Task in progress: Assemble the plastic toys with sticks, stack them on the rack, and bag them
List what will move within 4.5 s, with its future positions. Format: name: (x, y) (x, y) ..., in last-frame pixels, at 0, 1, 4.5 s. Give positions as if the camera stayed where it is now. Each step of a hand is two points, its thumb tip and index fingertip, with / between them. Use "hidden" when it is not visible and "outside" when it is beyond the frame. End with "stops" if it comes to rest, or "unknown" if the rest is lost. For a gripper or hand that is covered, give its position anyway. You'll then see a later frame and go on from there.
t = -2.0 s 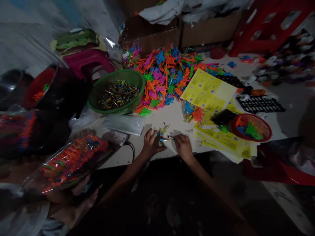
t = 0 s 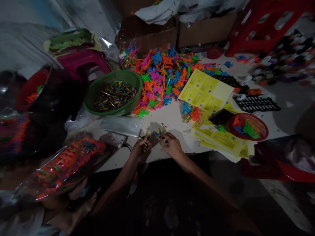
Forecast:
left hand: (150, 139)/(149, 139) (149, 137)/(150, 136) (157, 134)/(155, 131)
right hand: (158, 140)/(157, 138) (162, 134)/(163, 132) unknown

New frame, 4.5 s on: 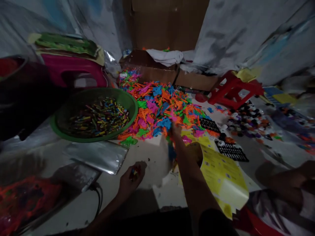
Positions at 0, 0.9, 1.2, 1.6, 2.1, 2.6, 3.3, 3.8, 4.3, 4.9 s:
bunch of small multicolored sticks: (135, 173) (134, 178) (138, 185) (140, 190) (144, 195) (148, 195) (135, 183) (138, 189) (142, 196) (144, 191)
pink plastic toy: hidden (166, 161) (166, 161) (166, 161) (161, 193) (162, 190) (157, 174) (156, 192) (158, 195) (162, 178)
left hand: (141, 174)/(139, 169) (143, 180)/(139, 176) (148, 190)/(144, 180) (149, 196)/(144, 186) (155, 200)/(150, 187) (155, 202)/(152, 189) (146, 188)/(141, 177) (150, 193)/(144, 183) (154, 208)/(148, 199) (150, 196)/(146, 187)

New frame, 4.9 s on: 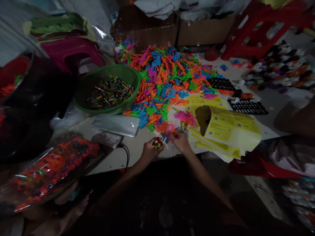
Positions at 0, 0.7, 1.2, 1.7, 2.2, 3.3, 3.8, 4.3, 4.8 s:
bunch of small multicolored sticks: (157, 143) (158, 129) (150, 134) (155, 141) (156, 142) (156, 151) (155, 148) (155, 147) (150, 138)
pink plastic toy: (170, 130) (176, 116) stops
orange plastic toy: (162, 127) (166, 126) (164, 131) (169, 137) (171, 141) (169, 149) (170, 150) (169, 148) (168, 140)
left hand: (163, 145)/(159, 140) (161, 132)/(159, 127) (161, 137)/(157, 133) (167, 146)/(164, 139) (164, 149)/(164, 142) (158, 153)/(164, 146) (158, 151)/(161, 144) (159, 151)/(160, 144) (164, 145)/(159, 140)
right hand: (171, 131)/(172, 133) (171, 126)/(172, 122) (170, 129)/(172, 126) (177, 131)/(176, 130) (179, 141)/(178, 139) (181, 150)/(182, 146) (181, 151)/(182, 149) (181, 149)/(184, 146) (176, 143)/(176, 132)

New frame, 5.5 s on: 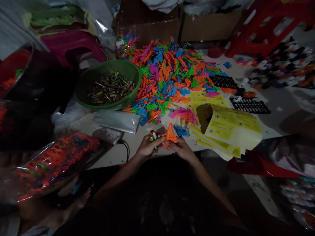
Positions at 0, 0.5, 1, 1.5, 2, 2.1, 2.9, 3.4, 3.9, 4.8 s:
bunch of small multicolored sticks: (154, 137) (157, 140) (155, 138) (156, 141) (154, 137) (150, 135) (147, 131) (154, 134) (155, 138) (148, 132)
orange plastic toy: (170, 136) (172, 139) (174, 137) (175, 140) (192, 119) (192, 119) (192, 119) (192, 119) (192, 119) hidden
orange plastic toy: hidden hidden hidden hidden hidden hidden (163, 128) (170, 130) (173, 131) (193, 122)
left hand: (164, 137)/(162, 136) (167, 141)/(164, 141) (167, 139)/(163, 137) (167, 141)/(164, 140) (164, 139)/(160, 136) (160, 135)/(157, 135) (155, 130)/(152, 129) (164, 135)/(160, 131) (166, 138)/(163, 135) (155, 129)/(152, 129)
right hand: (166, 142)/(165, 144) (178, 144)/(162, 138) (170, 135)/(171, 137) (170, 138)/(171, 140) (189, 118)/(193, 116) (185, 115)/(189, 111) (158, 129)/(159, 121) (169, 128)/(167, 129) (171, 130)/(168, 131) (156, 123)/(160, 123)

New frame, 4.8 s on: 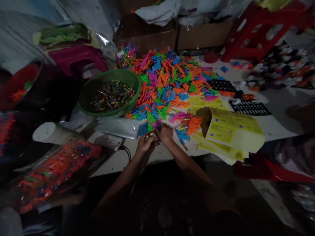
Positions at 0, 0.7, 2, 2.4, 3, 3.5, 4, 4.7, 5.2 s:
bunch of small multicolored sticks: (149, 137) (142, 137) (148, 148) (153, 146) (158, 149) (155, 147) (153, 145) hidden hidden
pink plastic toy: (157, 125) (161, 122) (195, 119) stops
green plastic toy: (150, 127) (150, 127) (154, 129) (168, 134) (171, 135) (201, 106) stops
blue plastic toy: (143, 129) (143, 129) (143, 129) (143, 129) (143, 129) (159, 134) (171, 139) (170, 141) (171, 145)
left hand: (155, 134)/(153, 134) (151, 136)/(149, 133) (152, 138)/(152, 135) (159, 139)/(161, 135) (163, 142)/(165, 141) (155, 135)/(156, 137) (156, 141)/(156, 135) (162, 140)/(163, 139) (165, 145)/(166, 144)
right hand: (157, 128)/(160, 128) (159, 126)/(160, 125) (154, 131)/(156, 129) (165, 134)/(164, 135) (171, 132)/(172, 135) (164, 135)/(162, 139) (169, 132)/(170, 132) (167, 134)/(168, 137) (168, 136)/(168, 138)

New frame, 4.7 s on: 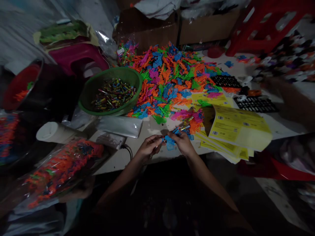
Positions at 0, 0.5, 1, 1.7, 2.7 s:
bunch of small multicolored sticks: hidden hidden hidden (149, 143) (158, 143)
blue plastic toy: (171, 140) (173, 144) (175, 139) (199, 116) hidden
green plastic toy: (159, 119) (159, 119) (159, 119) (159, 119) (168, 126)
left hand: (163, 139)/(165, 138) (167, 144)/(167, 142) (166, 140)/(165, 136) (149, 137)/(149, 133) (161, 140)/(162, 134)
right hand: (168, 133)/(169, 136) (169, 135)/(169, 137) (173, 131)/(176, 134) (188, 114)/(193, 111) (166, 129)/(165, 129)

